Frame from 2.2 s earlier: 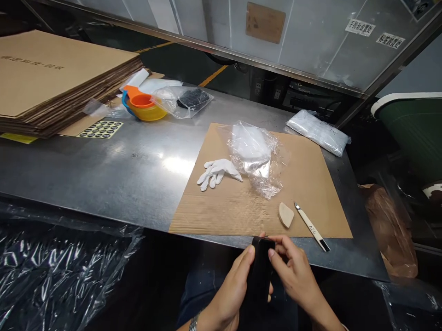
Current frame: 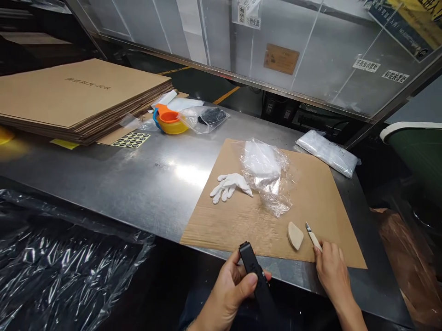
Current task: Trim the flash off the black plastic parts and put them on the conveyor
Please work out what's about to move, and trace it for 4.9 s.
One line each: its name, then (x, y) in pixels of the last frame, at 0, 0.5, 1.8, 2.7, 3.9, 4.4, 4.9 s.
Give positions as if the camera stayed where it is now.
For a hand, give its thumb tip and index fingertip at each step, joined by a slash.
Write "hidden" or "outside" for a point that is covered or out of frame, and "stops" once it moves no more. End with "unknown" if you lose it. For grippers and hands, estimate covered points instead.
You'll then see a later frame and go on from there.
black plastic housing: (258, 283) (256, 288) (255, 287) (258, 291) (261, 300) (257, 299) (260, 307)
cream-handled trimming knife: (316, 242) (279, 283) (276, 277) (271, 282) (276, 266) (279, 263) (280, 262)
left hand: (259, 272)/(256, 255) (261, 282)/(256, 263) (259, 280)/(254, 262) (264, 288)/(259, 266) (269, 299)/(267, 266) (260, 295)/(262, 269) (265, 310)/(269, 278)
right hand: (318, 245)/(317, 246) (283, 299)/(274, 269) (280, 286)/(272, 263) (273, 296)/(267, 266) (260, 272)/(260, 274) (267, 267)/(269, 283) (264, 268)/(267, 277)

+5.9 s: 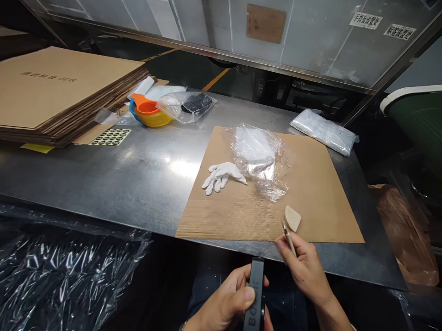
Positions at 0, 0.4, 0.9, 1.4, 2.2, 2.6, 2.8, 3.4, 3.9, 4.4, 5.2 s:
black plastic housing: (256, 295) (256, 293) (260, 287) (259, 291) (261, 293) (260, 287) (258, 280) (272, 285) (265, 315) stops
cream-handled trimming knife: (290, 243) (323, 221) (327, 225) stops
left hand: (253, 288)/(266, 284) (254, 291)/(266, 280) (260, 285)/(267, 274) (259, 292)/(270, 273) (267, 302)/(271, 270) (264, 285)/(265, 260) (255, 267)/(252, 253) (244, 291)/(251, 288) (258, 306)/(255, 308) (254, 321)/(251, 315) outside/(260, 304)
right hand: (280, 240)/(278, 250) (318, 218)/(317, 213) (276, 291)/(272, 279) (269, 293)/(265, 298) (273, 283)/(271, 292) (274, 274)/(277, 293) (257, 312)/(262, 271) (299, 291)/(284, 269) (292, 306)/(268, 294) (287, 310)/(264, 301) (292, 307)/(271, 295)

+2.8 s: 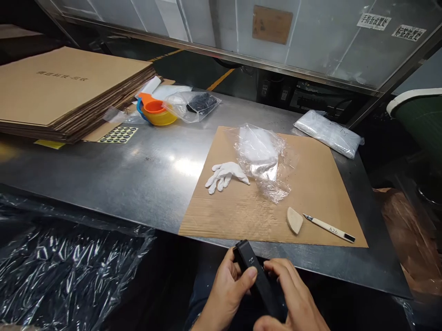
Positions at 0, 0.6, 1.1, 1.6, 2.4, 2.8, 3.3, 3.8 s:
black plastic housing: (259, 280) (272, 286) (265, 316) (263, 321) (265, 318) stops
left hand: (257, 267)/(254, 253) (245, 291)/(252, 288) (259, 307)/(256, 308) (254, 321)/(251, 315) outside/(260, 304) outside/(257, 318) outside/(249, 318) outside
right hand: (257, 312)/(263, 271) (300, 293)/(285, 271) (292, 308)/(269, 295) (288, 312)/(265, 302) (293, 310)/(272, 296) (291, 305)/(271, 293) stops

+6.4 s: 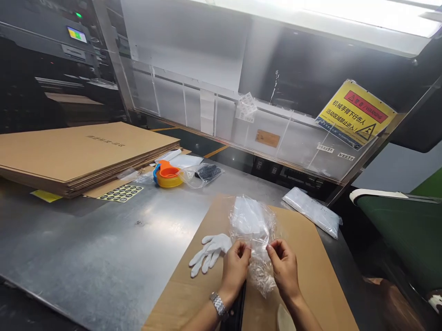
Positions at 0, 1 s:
black plastic housing: (237, 308) outside
small clear plastic bag: (258, 250) (212, 297)
left hand: (251, 244)/(252, 249) (202, 320)/(210, 319)
right hand: (265, 246)/(266, 253) outside

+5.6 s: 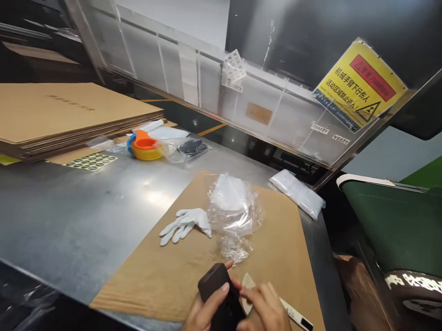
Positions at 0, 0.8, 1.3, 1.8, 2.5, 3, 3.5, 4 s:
black plastic housing: (222, 299) outside outside outside outside outside outside outside
beige wedge-shaped pad: (248, 285) outside outside outside outside (204, 323) (222, 301) (234, 285)
left hand: (227, 283)/(229, 263) outside outside/(192, 300) (170, 300)/(203, 302) (190, 328)/(214, 319) (188, 311)/(208, 305) (173, 306)/(190, 309) (181, 328)/(182, 310)
right hand: (239, 311)/(242, 287) outside outside outside outside unknown

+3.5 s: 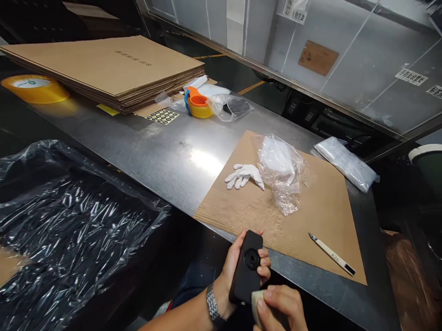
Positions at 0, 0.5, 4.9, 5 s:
black plastic housing: (247, 268) (254, 254) (231, 238) (233, 240)
cream-handled trimming knife: (332, 255) (332, 255) (264, 285) (269, 284)
beige wedge-shaped pad: (286, 234) (291, 227) (297, 228) (297, 228)
left hand: (250, 228)/(265, 233) (265, 242)/(260, 232) (216, 220)/(221, 205) (221, 218)/(228, 205)

